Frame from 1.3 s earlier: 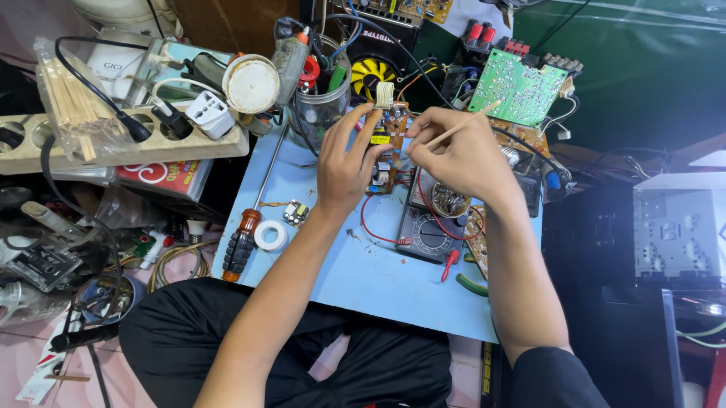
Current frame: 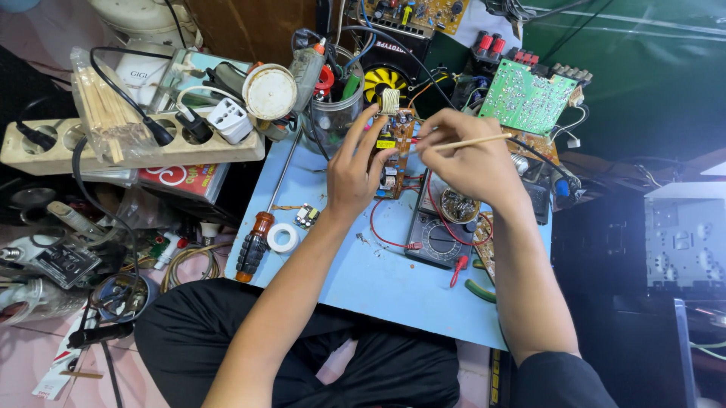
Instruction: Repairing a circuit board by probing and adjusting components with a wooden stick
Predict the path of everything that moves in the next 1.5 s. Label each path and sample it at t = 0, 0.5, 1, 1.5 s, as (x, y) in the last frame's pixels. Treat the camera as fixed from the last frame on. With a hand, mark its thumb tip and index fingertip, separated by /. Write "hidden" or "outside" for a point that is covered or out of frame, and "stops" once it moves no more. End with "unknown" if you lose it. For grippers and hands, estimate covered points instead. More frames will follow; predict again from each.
thin wooden stick: (465, 143) (457, 143) (452, 156) (451, 157)
right hand: (428, 153)/(418, 139) (423, 146)/(416, 133) (418, 151)/(409, 141) (414, 167)/(403, 154)

